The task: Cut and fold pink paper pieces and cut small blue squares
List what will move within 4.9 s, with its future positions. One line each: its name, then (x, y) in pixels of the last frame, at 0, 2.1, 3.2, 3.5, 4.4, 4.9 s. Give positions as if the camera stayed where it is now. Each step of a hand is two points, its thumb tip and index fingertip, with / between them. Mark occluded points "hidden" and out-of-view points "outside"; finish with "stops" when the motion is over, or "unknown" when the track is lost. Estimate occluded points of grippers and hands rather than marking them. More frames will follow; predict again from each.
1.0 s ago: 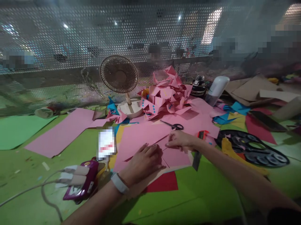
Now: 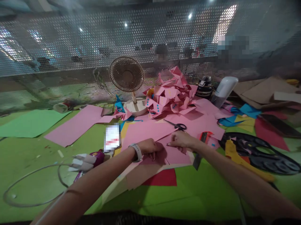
folded pink paper piece: (163, 147) (158, 145) (158, 151) (156, 152) (155, 153) (152, 151)
yellow hot glue gun: (237, 157) (229, 158) (233, 143) stops
black and white patterned cutout: (259, 152) (256, 151) (252, 136) stops
left hand: (165, 149)/(156, 158) (154, 160)/(155, 140) (153, 164)/(154, 142) (152, 167)/(154, 143) stops
right hand: (166, 146)/(173, 145) (230, 167)/(240, 170) (164, 156)/(172, 156) (157, 157)/(165, 156) (163, 157)/(163, 158) (154, 151)/(153, 152)

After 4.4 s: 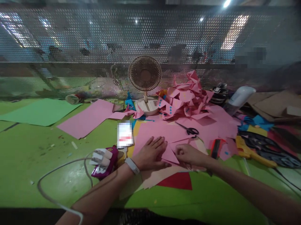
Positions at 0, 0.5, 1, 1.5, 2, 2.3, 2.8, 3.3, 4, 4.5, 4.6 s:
folded pink paper piece: (170, 153) (168, 151) (166, 149) (166, 147) (168, 147) (169, 148) (170, 147) (170, 145) stops
left hand: (169, 168)/(170, 144) (169, 168)/(170, 142) (170, 165)/(167, 140) (168, 168)/(170, 154) (173, 170)/(172, 154) (175, 169)/(175, 159) (176, 168)/(173, 161) (173, 164)/(171, 150) (172, 169)/(174, 149) stops
right hand: (178, 158)/(177, 159) (170, 152)/(168, 152) (168, 148)/(170, 150) (170, 147)/(169, 147) (173, 143)/(169, 141) (173, 144)/(170, 142) (173, 143)/(170, 141) (174, 141)/(170, 141) (173, 142)/(169, 139) stops

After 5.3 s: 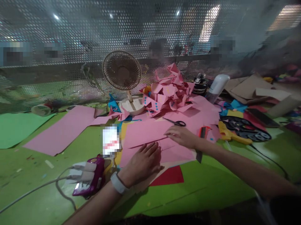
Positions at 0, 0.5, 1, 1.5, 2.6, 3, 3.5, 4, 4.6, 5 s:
folded pink paper piece: (162, 144) (160, 144) (159, 147) (157, 147) (158, 149) (158, 149) (158, 150) (156, 147) (158, 138) (158, 143)
left hand: (163, 169)/(163, 149) (163, 169)/(163, 148) (162, 171)/(162, 153) (157, 176)/(156, 156) (158, 156)/(152, 159) (160, 152)/(150, 162) (154, 156)/(141, 169) (153, 142)/(146, 157) (155, 136)/(156, 143) (149, 134)/(144, 146)
right hand: (169, 135)/(164, 136) (167, 145)/(162, 143) (163, 152)/(159, 144) (161, 143)/(164, 144) (161, 152)/(170, 153) (160, 152)/(171, 153) (160, 151)/(171, 154) (168, 138)/(166, 139) (167, 136)/(165, 138) (166, 139)/(159, 136)

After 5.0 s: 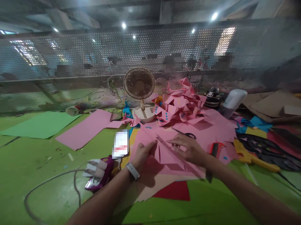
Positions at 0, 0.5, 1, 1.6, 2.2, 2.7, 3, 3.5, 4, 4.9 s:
folded pink paper piece: (166, 152) (164, 154) (164, 150) (165, 153) (162, 161) (165, 163) (166, 162) (166, 161) (167, 161) (168, 159)
left hand: (158, 141)/(152, 152) (160, 143)/(161, 143) (158, 142)/(158, 147) (162, 150)/(162, 147) (160, 155)/(162, 152) (160, 163)/(167, 154) (160, 164)/(166, 156) (164, 167)/(170, 155) (171, 174)/(171, 153) (172, 173)/(171, 156)
right hand: (174, 148)/(167, 145) (172, 158)/(164, 158) (174, 149)/(169, 142) (173, 146)/(168, 144) (174, 156)/(169, 156) (172, 151)/(171, 153) (171, 149)/(171, 151) (172, 149)/(172, 151) (172, 149)/(172, 150) (172, 149)/(173, 148)

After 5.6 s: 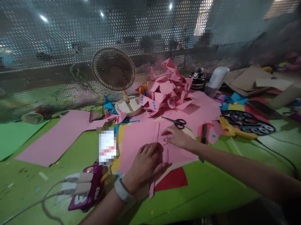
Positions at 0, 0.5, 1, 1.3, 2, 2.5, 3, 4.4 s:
folded pink paper piece: (160, 152) (161, 152) (159, 151) (160, 150) (158, 152) (158, 155) (159, 158) (160, 154)
left hand: (168, 165)/(165, 150) (169, 166)/(165, 152) (163, 150)/(159, 146) (164, 145)/(154, 149) (160, 146)/(155, 150) (153, 160)/(159, 148) (153, 166)/(157, 149) (160, 164)/(160, 158)
right hand: (165, 139)/(163, 136) (167, 142)/(163, 135) (168, 143)/(162, 136) (168, 143)/(163, 136) (168, 144)/(163, 136) (167, 144)/(169, 143) (164, 152)/(166, 149) (168, 152)/(161, 151)

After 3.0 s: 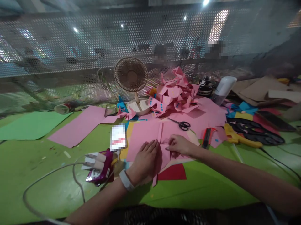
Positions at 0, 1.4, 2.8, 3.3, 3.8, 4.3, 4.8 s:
left hand: (156, 158)/(161, 144) (162, 157)/(162, 152) (162, 157)/(162, 154) (162, 157)/(163, 151) (160, 157)/(164, 148) (159, 158)/(161, 152) (163, 157)/(160, 155)

